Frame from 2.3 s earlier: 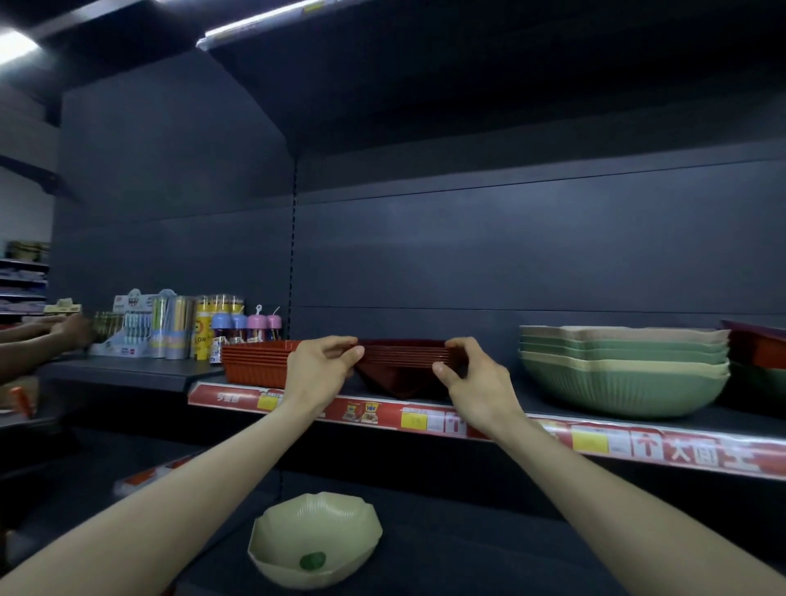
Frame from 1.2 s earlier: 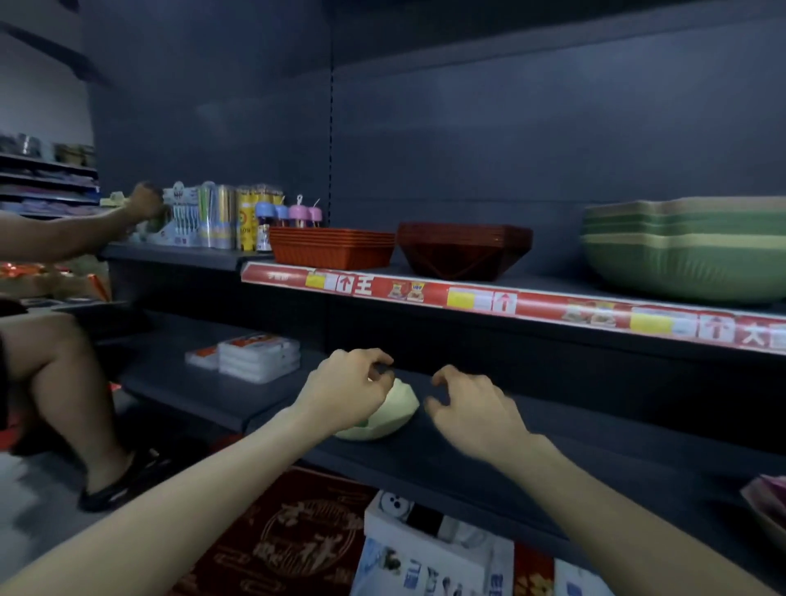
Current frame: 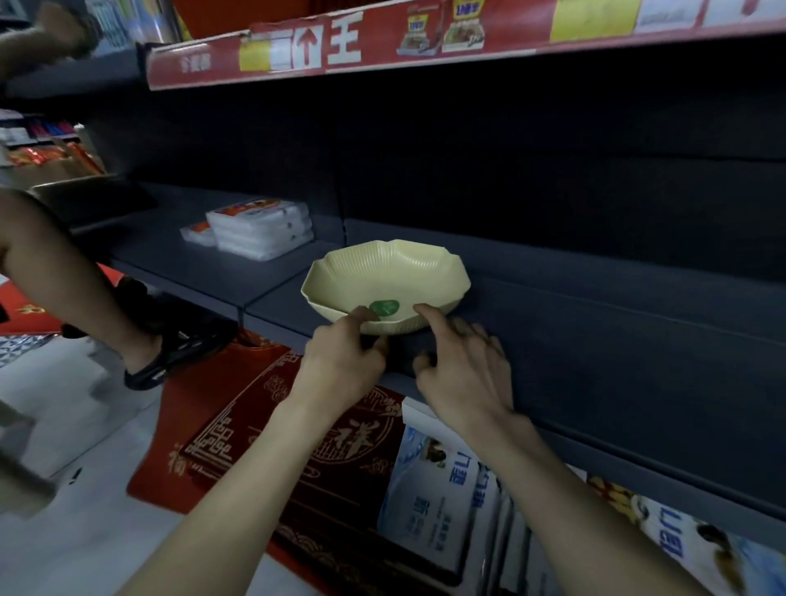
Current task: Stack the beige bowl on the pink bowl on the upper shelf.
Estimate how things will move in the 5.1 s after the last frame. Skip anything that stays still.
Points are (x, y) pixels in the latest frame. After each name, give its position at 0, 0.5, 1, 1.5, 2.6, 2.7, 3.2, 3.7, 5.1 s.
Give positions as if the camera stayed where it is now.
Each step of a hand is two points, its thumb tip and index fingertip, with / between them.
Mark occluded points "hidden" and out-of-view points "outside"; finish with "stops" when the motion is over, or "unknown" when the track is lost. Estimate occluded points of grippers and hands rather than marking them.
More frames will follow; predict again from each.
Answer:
beige scalloped bowl: (386, 286) (397, 311) (397, 308) (419, 321) (460, 337) (474, 342) (604, 382) hidden hidden
left hand: (381, 337)/(382, 318) (351, 352)/(356, 352) (338, 331)/(338, 307) (336, 329)/(307, 302) (361, 340)/(377, 308) (367, 347)/(381, 307) (383, 428)/(391, 276) unknown
right hand: (425, 351)/(422, 297) (438, 368)/(439, 322) (439, 339)/(450, 345) (507, 319)/(526, 304) (555, 360)/(556, 328) (586, 364)/(582, 331) outside unknown

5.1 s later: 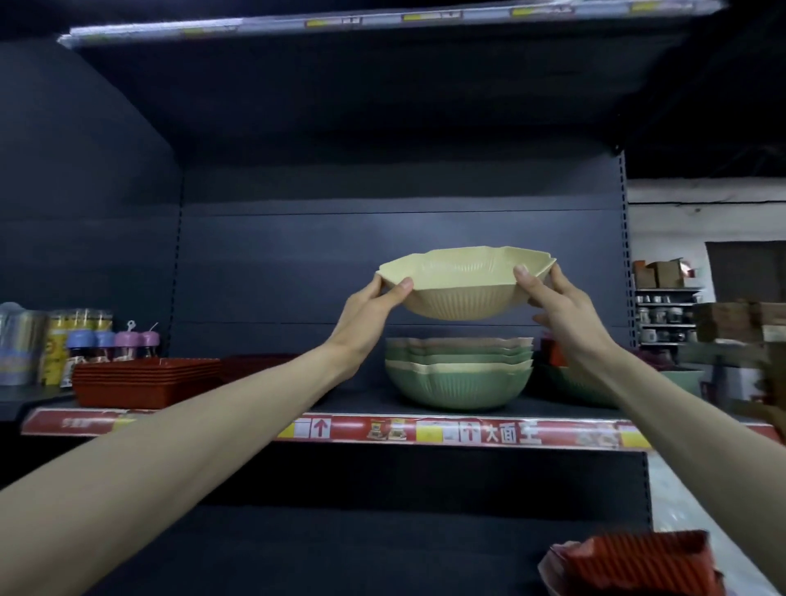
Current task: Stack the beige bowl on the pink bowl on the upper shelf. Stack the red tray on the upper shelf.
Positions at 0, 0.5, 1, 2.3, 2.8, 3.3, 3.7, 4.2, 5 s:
beige scalloped bowl: (465, 281) (461, 312) (466, 333) (452, 331) stops
red ribbed square tray: (645, 553) (645, 553) (645, 553) (645, 553) (645, 553) (631, 553) (634, 557) (632, 553) (626, 543)
left hand: (409, 281)/(408, 270) (420, 296)/(414, 301) (412, 320)/(390, 323) (436, 385)/(430, 350) (549, 499)/(567, 475) (578, 570)/(581, 539) (592, 583)/(576, 523) (581, 571)/(594, 572) (581, 572)/(583, 567)
right hand: (516, 266)/(520, 257) (506, 286)/(506, 289) (499, 306)/(517, 315) (505, 362)/(517, 347) (570, 486)/(553, 473) (687, 589)/(695, 560) (680, 595)/(699, 548) (671, 579)/(674, 561) (674, 594)/(688, 583)

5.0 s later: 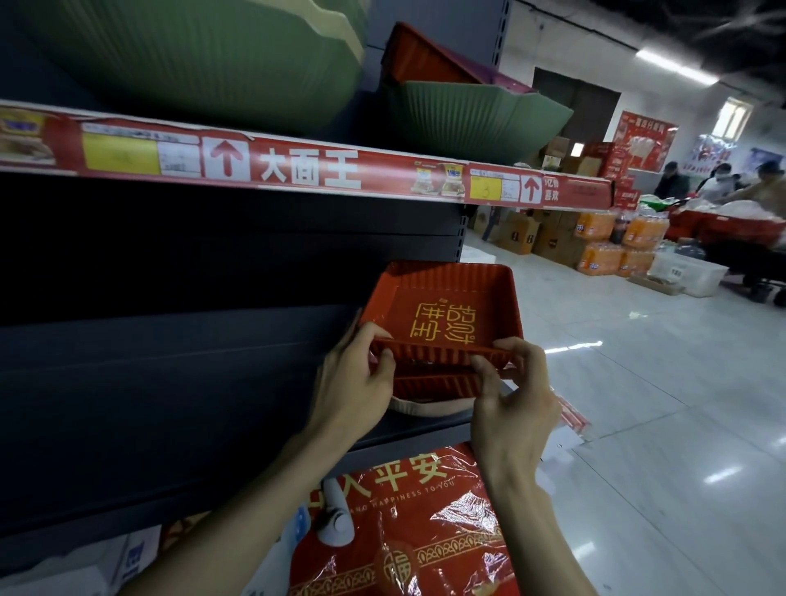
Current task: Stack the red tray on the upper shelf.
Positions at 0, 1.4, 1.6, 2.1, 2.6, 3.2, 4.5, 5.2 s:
red ribbed square tray: (443, 315) outside outside hidden hidden hidden hidden hidden
left hand: (389, 349)/(392, 344) outside outside unknown
right hand: (478, 355)/(497, 344) (123, 480)/(152, 426) (19, 527)/(51, 469) unknown

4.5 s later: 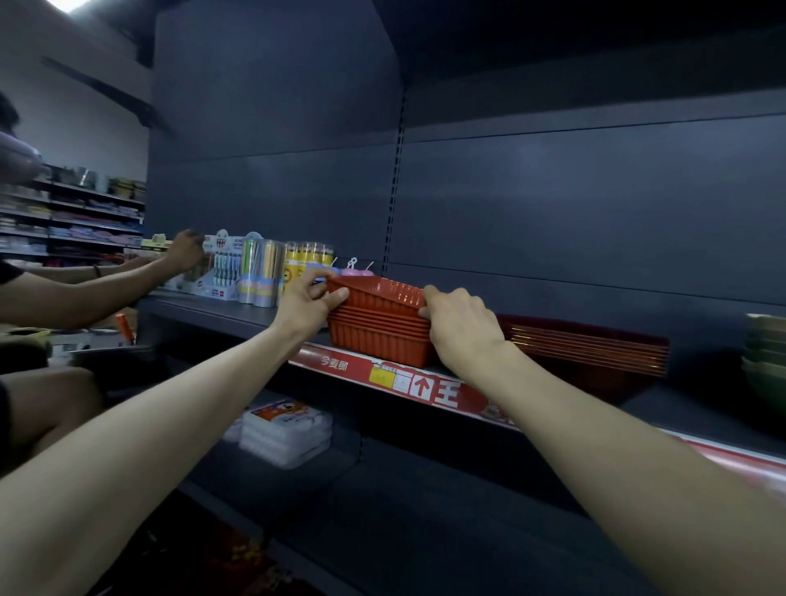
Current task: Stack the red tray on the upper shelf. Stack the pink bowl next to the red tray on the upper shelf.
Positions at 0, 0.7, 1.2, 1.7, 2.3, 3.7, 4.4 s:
red ribbed square tray: (378, 294) (387, 312) (393, 311) stops
left hand: (343, 294)/(339, 282) (341, 314)/(330, 296) (346, 320)/(328, 293) (338, 357)/(348, 356) (615, 578)/(592, 536) outside outside
right hand: (434, 313)/(433, 302) (421, 323)/(432, 317) (417, 332)/(434, 309) (437, 388)/(448, 383) (638, 573)/(634, 534) outside outside

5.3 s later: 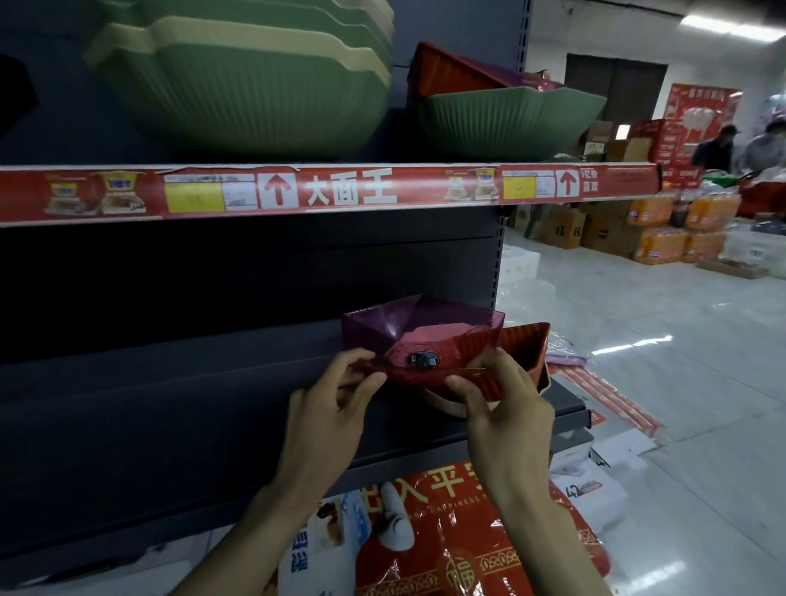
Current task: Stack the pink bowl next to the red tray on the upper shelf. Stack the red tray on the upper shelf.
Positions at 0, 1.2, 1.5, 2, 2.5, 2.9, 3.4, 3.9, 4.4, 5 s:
translucent pink faceted bowl: (422, 343) (243, 392) (129, 384) outside outside outside outside outside outside outside
left hand: (381, 377)/(376, 354) (11, 533)/outside unknown
right hand: (455, 376)/(465, 370) (232, 492)/(264, 470) unknown

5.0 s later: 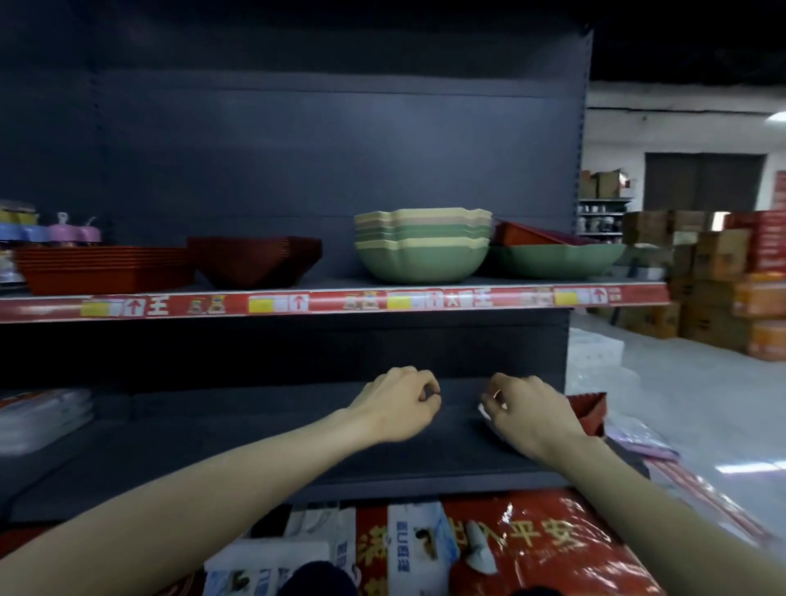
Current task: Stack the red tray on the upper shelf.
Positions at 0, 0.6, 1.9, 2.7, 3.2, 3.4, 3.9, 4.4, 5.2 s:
red ribbed square tray: (587, 413) (587, 413) (543, 400) (523, 393) (507, 394) (495, 398) (432, 382) (358, 340) (127, 201)
left hand: (438, 392)/(438, 390) (509, 434)/(509, 428) (509, 438)/(511, 421) (493, 417)/(491, 411) (477, 421)/(476, 415) (459, 422)/(459, 415) (396, 409)/(393, 401) (320, 367)/(312, 355) (63, 236)/(49, 222)
right hand: (486, 394)/(493, 404) (606, 441)/(604, 431) (575, 428)/(582, 418) (557, 427)/(567, 421) (544, 431)/(555, 426) (534, 433)/(544, 427) (483, 409)/(491, 399) (431, 361)/(444, 349) (200, 235)/(214, 228)

